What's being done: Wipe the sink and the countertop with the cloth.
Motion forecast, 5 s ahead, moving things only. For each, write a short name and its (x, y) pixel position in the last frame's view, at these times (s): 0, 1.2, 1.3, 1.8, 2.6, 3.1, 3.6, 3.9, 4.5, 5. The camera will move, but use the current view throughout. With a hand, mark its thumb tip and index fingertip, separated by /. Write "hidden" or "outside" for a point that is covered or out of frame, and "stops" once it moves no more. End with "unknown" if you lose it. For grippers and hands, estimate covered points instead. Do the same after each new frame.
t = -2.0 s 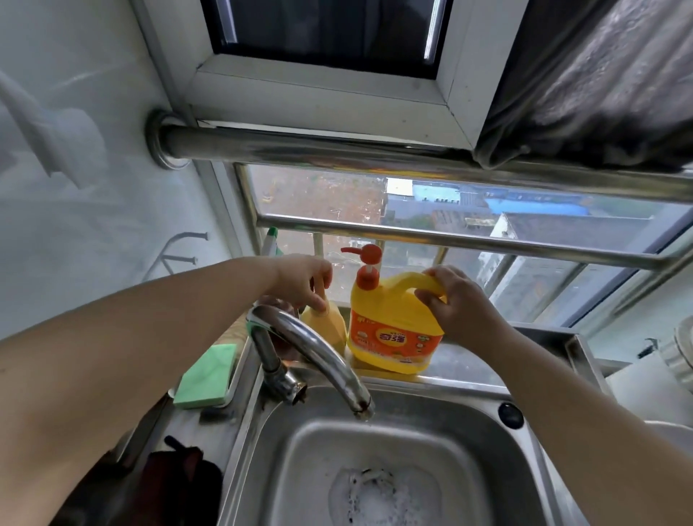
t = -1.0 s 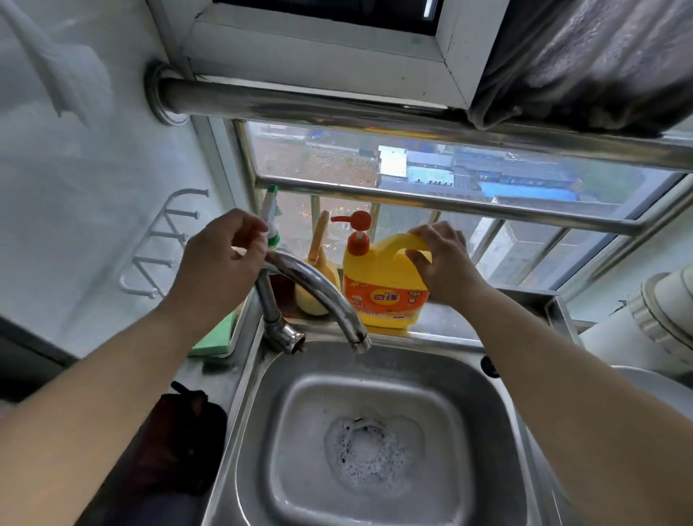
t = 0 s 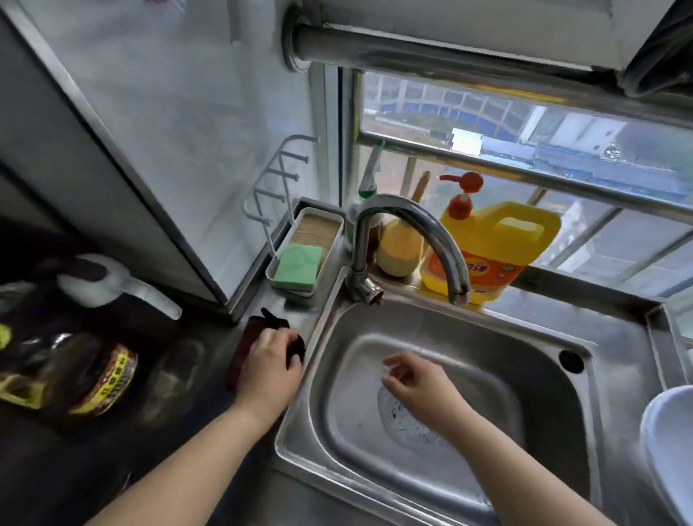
dark red cloth with black trim: (260, 345) (469, 402) (481, 407) (477, 406) (455, 392) (437, 427) (454, 378) (455, 398) (462, 375) (469, 381)
left hand: (295, 354)/(294, 335) (452, 387)/(466, 381) (456, 392)/(469, 379) (421, 367)/(441, 368) (453, 399)/(460, 368) (464, 437)/(459, 430) (438, 385)/(446, 390) (455, 443)/(446, 421) (443, 349)/(445, 376) (443, 399)/(451, 377)
right hand: (382, 374)/(382, 360) (454, 384)/(459, 366) (467, 399)/(462, 366) (496, 420)/(479, 395) (468, 368)/(422, 364) (443, 421)/(433, 379) (455, 410)/(472, 345) (447, 406)/(454, 383) (459, 428)/(486, 349) (461, 385)/(464, 380)

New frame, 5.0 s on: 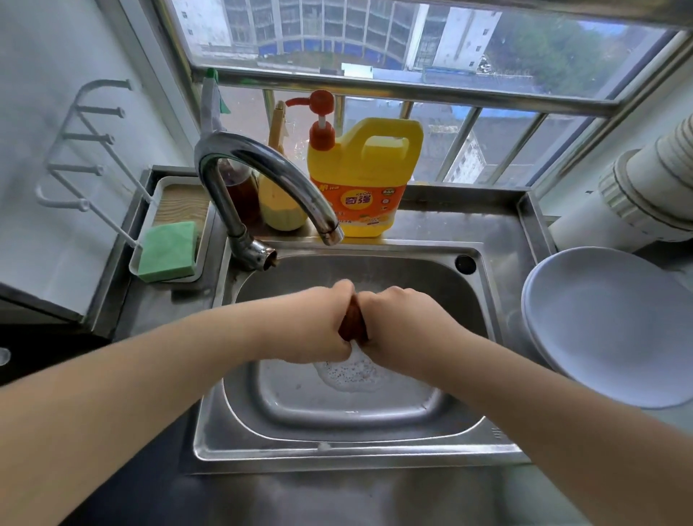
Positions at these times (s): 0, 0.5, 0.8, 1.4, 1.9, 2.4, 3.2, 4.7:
dark red cloth with black trim: (353, 321) (361, 346) (357, 350) (351, 328) (363, 338) (344, 340) (354, 344) (372, 329)
left hand: (344, 343)/(348, 319) (344, 324)/(364, 313) (349, 307)/(328, 333) (349, 287)/(360, 339) (364, 323)/(360, 343) (341, 368)/(343, 366) (341, 351)/(365, 329) (345, 329)/(363, 309)
right hand: (360, 323)/(361, 317) (361, 367)/(373, 351) (378, 310)/(379, 311) (352, 323)/(337, 289) (358, 309)/(362, 280) (364, 365)/(362, 336) (360, 384)/(365, 361) (366, 355)/(370, 350)

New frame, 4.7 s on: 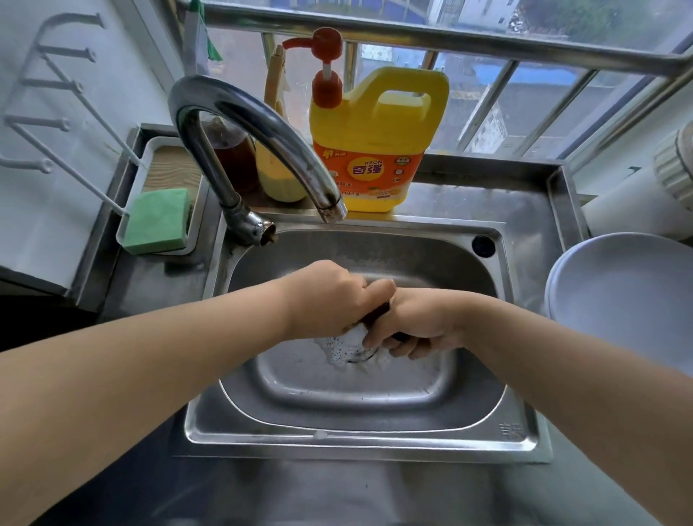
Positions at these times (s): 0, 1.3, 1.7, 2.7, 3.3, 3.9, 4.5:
dark red cloth with black trim: (377, 318) (387, 309) (386, 303) (414, 318) (394, 301) (361, 325) (338, 323)
left hand: (347, 315)/(367, 295) (385, 315)/(386, 308) (384, 313)/(372, 291) (406, 279)/(414, 324) (390, 313)/(368, 316) (351, 324)/(353, 326) (301, 315)/(325, 322)
right hand: (368, 346)/(373, 342) (401, 236)/(387, 266) (397, 255)/(383, 275) (429, 216)/(427, 273) (396, 262)/(395, 271) (373, 307)/(362, 309) (377, 320)/(372, 314)

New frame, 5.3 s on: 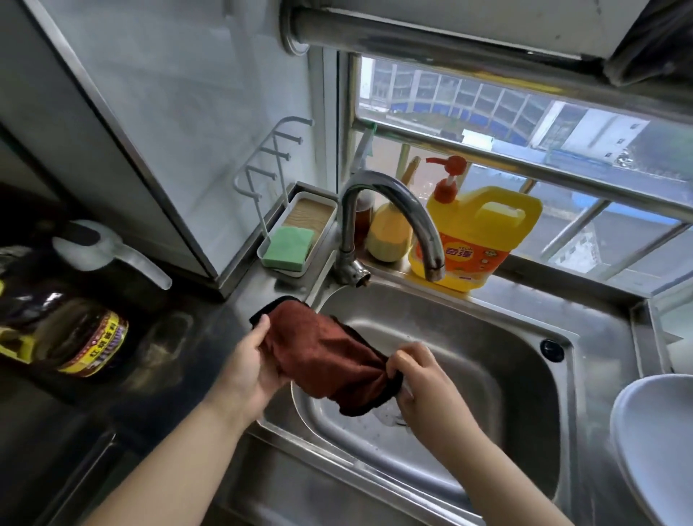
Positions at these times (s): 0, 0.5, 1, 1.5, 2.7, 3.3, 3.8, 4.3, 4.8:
dark red cloth with black trim: (327, 358) (246, 333) (254, 330) (212, 432) (310, 496) outside outside outside outside
left hand: (268, 316)/(301, 316) (203, 363)/(207, 345) (168, 353)/(175, 340) (169, 363)/(177, 355) (271, 462)/(284, 447) (406, 476)/(423, 472) outside outside outside
right hand: (395, 387)/(388, 378) (248, 348)/(263, 312) (229, 340)/(239, 304) (187, 475)/(169, 426) (266, 499)/(290, 429) outside/(447, 500) outside outside outside

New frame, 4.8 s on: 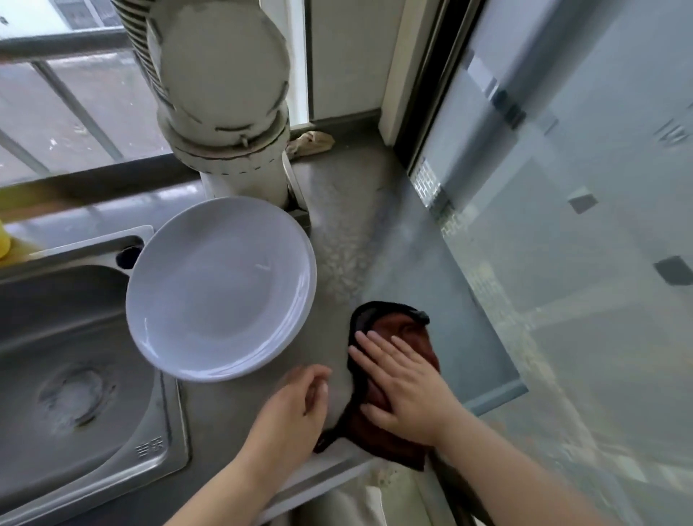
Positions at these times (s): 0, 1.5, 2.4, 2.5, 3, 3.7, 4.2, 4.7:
dark red cloth with black trim: (390, 382) (401, 326) (408, 345) (359, 354) (325, 387) stops
large white plate: (221, 287) (221, 287) (221, 287) (221, 287) (226, 288) (334, 278) (398, 236) (398, 240)
small white bowl: hidden hidden hidden hidden hidden (205, 274) (205, 274) (243, 274)
left hand: (324, 380)/(333, 371) (350, 359)/(362, 352) (246, 396)/(258, 395) (204, 405)/(217, 409) (134, 332)/(143, 329) (206, 300)/(207, 281) (199, 304)/(199, 289) (223, 297)/(230, 286)
right hand: (363, 403)/(355, 343) (365, 334)/(378, 303) (364, 352)/(390, 309) (306, 368)/(338, 325) (294, 293)/(300, 304) (396, 319)/(389, 307) (422, 286)/(418, 283) (418, 277)/(424, 300)

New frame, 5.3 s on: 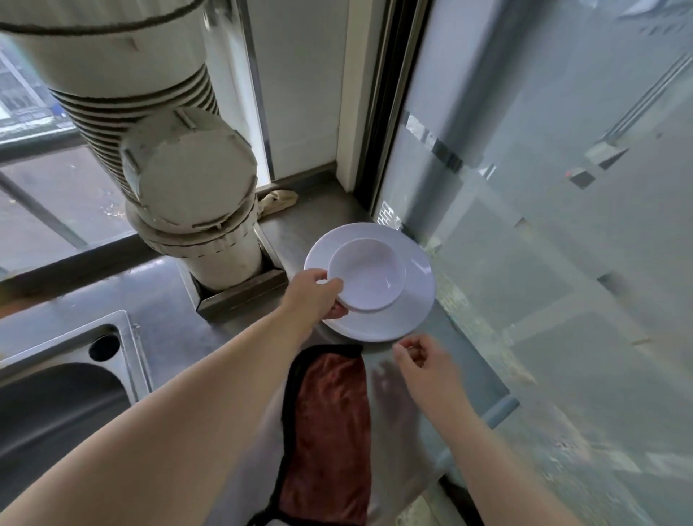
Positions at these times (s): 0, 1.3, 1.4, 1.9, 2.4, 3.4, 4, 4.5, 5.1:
dark red cloth with black trim: (325, 434) (221, 405) (205, 416) (150, 303) (88, 322) (124, 290) (105, 293) (180, 327) (226, 377)
left hand: (335, 286)/(340, 283) (16, 504)/(30, 484) outside/(6, 499) outside outside outside outside (57, 456)/(69, 445) (40, 507)/(56, 495)
right hand: (395, 344)/(398, 352) (182, 425)/(190, 365) (159, 445)/(160, 385) (103, 301)/(118, 270) (43, 350)/(36, 307) (80, 306)/(113, 269) (75, 312)/(63, 290) (143, 356)/(143, 314) (185, 407)/(178, 366)

